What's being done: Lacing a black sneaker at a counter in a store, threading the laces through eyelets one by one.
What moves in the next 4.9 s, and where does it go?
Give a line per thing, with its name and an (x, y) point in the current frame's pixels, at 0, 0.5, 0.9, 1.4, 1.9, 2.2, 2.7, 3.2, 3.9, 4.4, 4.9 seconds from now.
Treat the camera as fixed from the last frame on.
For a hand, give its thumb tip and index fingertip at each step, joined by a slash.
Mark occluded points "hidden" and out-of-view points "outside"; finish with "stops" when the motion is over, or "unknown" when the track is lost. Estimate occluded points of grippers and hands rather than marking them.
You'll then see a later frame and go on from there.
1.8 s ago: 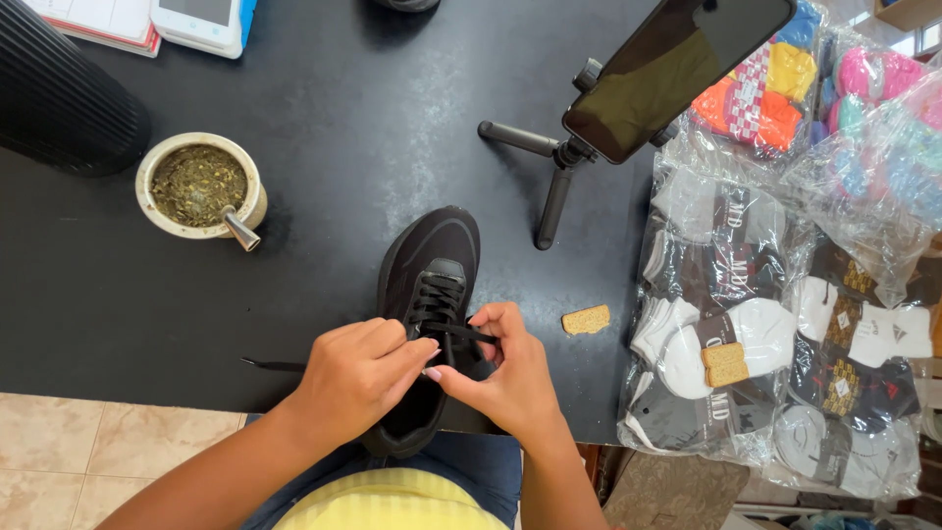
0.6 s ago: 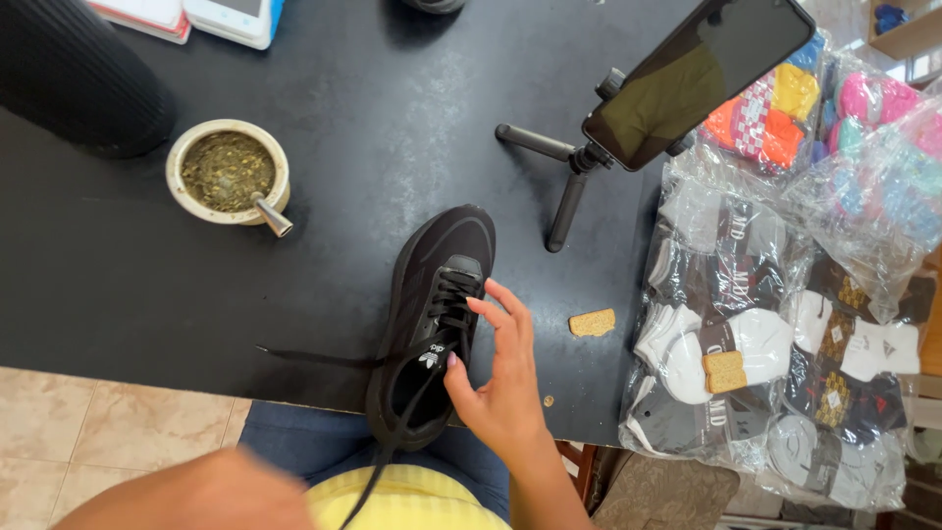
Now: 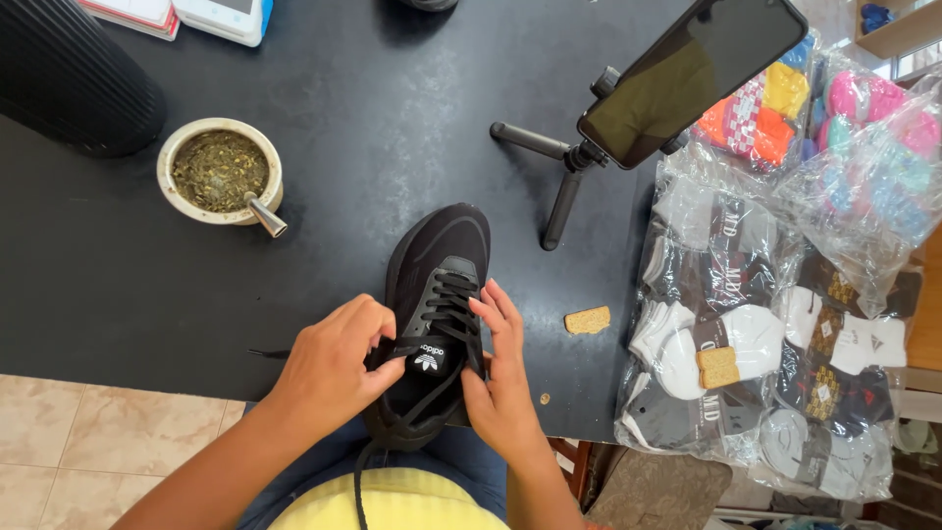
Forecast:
black shoelace: (434, 340) (437, 336) (406, 332) (415, 320) (415, 326) (415, 321) (418, 317) (422, 317) (434, 318) (423, 319) (424, 322)
left hand: (391, 359)/(385, 341) (410, 347)/(381, 371) (169, 334)/(198, 318) (208, 331)/(217, 314) (402, 323)/(407, 320) (406, 310)/(410, 311) (406, 315)/(396, 320) (413, 317)/(393, 322) (424, 321)/(411, 317) (414, 325)/(407, 326) (427, 354)/(423, 324)
right hand: (474, 364)/(468, 303) (477, 359)/(445, 362) (476, 359)/(435, 354) (452, 372)/(419, 355) (430, 339)/(426, 341) (429, 340)/(428, 341) (426, 336)/(426, 336) (428, 337)/(426, 337) (432, 336)/(430, 339) stops

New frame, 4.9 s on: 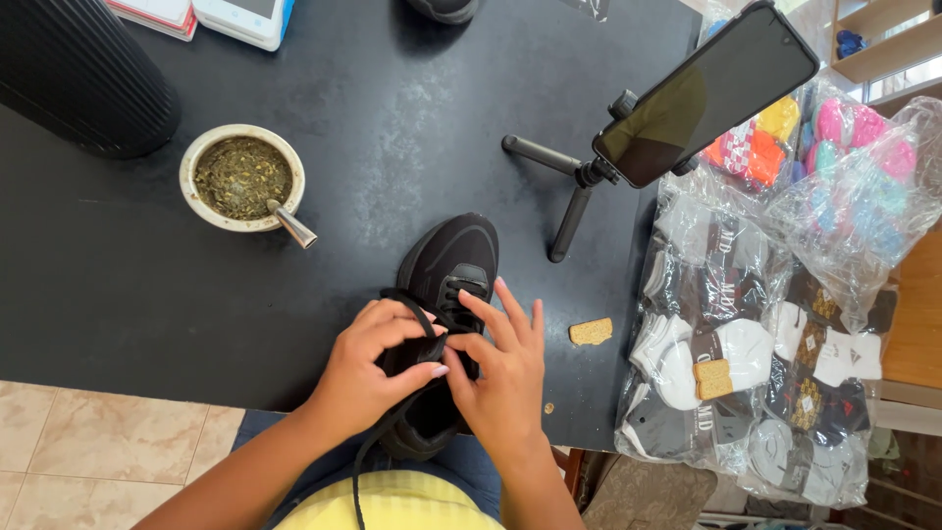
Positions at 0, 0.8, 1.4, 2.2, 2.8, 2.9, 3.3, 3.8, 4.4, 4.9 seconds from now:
black shoelace: (440, 333) (446, 346) (449, 344) (449, 347) (449, 347) (451, 344) (454, 346) (472, 361) (461, 343) (461, 343)
black sneaker with white logo: (437, 331) (439, 334) (439, 335) (439, 335) (439, 335) (438, 335) (439, 336) (442, 335) (420, 356) (420, 356)
left hand: (443, 364)/(439, 335) (410, 335)/(390, 318) (422, 320)/(414, 324) (423, 350)/(423, 340) (438, 313)/(407, 348) (440, 366)/(390, 329) (440, 373)/(393, 326) (437, 357)/(452, 309) (228, 256)/(171, 233) (292, 225)/(217, 163)
right hand: (445, 345)/(449, 351) (537, 465)/(537, 471) (528, 467)/(523, 469) (542, 456)/(538, 461) (538, 456)/(534, 461) (544, 458)/(541, 461) (585, 470)/(575, 473) (697, 490)/(701, 480) (583, 401)/(593, 383) (397, 465)/(365, 438)

